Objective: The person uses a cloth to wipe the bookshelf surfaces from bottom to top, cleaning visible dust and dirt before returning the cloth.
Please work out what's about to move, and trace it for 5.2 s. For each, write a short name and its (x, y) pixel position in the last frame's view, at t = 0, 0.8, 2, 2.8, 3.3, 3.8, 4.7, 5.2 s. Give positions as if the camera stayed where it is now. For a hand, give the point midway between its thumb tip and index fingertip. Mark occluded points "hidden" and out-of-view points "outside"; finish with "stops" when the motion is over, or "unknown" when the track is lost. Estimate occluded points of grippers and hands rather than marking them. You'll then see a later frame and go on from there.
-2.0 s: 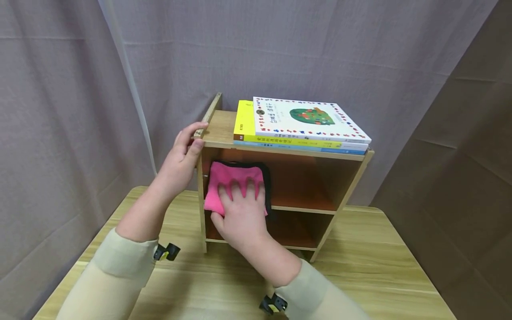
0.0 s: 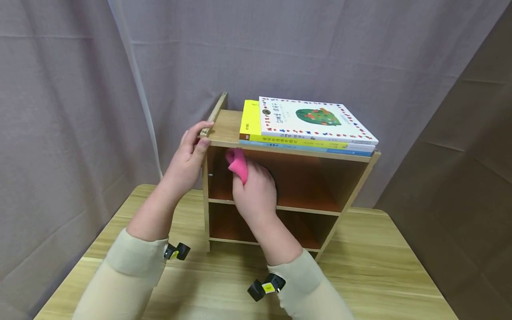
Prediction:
pink cloth with black trim: (240, 168) (228, 163) (213, 171) (221, 179) (222, 185) (224, 188) (238, 200) (251, 207)
right hand: (249, 172) (234, 153) (226, 175) (233, 186) (231, 193) (232, 199) (248, 203) (262, 213)

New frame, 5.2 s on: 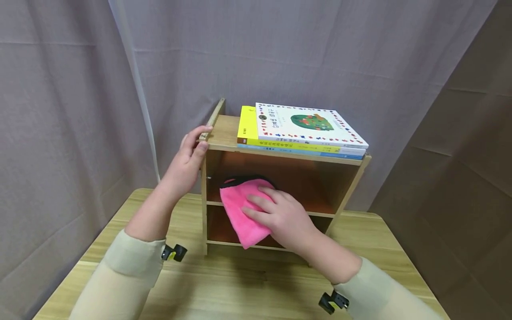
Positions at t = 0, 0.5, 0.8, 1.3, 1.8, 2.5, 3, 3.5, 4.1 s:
pink cloth with black trim: (248, 209) (270, 210) (281, 209) (303, 204) (329, 202) (388, 186) (399, 172) (375, 171) (362, 173)
right hand: (259, 214) (280, 217) (291, 214) (313, 212) (341, 209) (392, 196) (409, 180) (386, 178) (368, 182)

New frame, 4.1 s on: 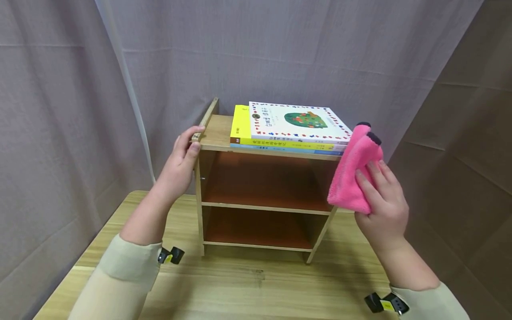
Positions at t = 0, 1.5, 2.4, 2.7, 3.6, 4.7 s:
pink cloth with black trim: (356, 170) (348, 184) (341, 202) (336, 210) (331, 222) (355, 210)
right hand: (362, 179) (355, 195) (346, 211) (343, 219) (338, 229) (359, 207)

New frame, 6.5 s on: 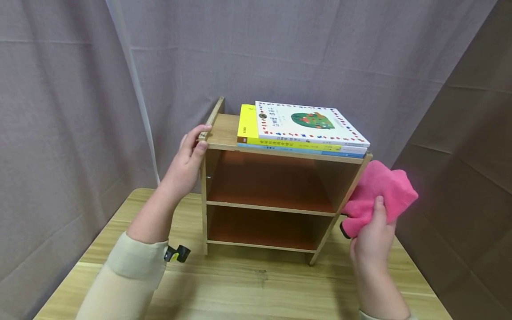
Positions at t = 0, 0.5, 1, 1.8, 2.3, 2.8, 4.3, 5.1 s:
pink cloth with black trim: (378, 196) (375, 185) (374, 175) (366, 170) (362, 172) (356, 173) (297, 168) (274, 166)
left hand: (218, 134) (214, 139) (218, 167) (217, 180) (219, 183) (220, 182) (218, 182) (219, 196)
right hand: (388, 191) (373, 180) (368, 175) (349, 175) (346, 176) (338, 178) (279, 182) (258, 182)

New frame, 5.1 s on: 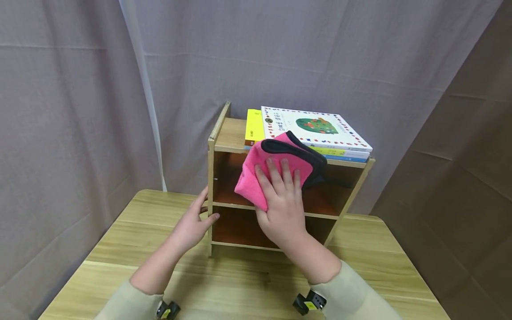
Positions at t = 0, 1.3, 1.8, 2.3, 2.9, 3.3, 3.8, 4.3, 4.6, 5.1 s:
pink cloth with black trim: (279, 169) (233, 166) (218, 166) (218, 173) (224, 185) (228, 195) (229, 196) (228, 196) (226, 196) (220, 194)
right hand: (264, 183) (220, 181) (211, 182) (214, 187) (220, 202) (228, 212) (230, 214) (234, 210) (232, 214) (227, 217)

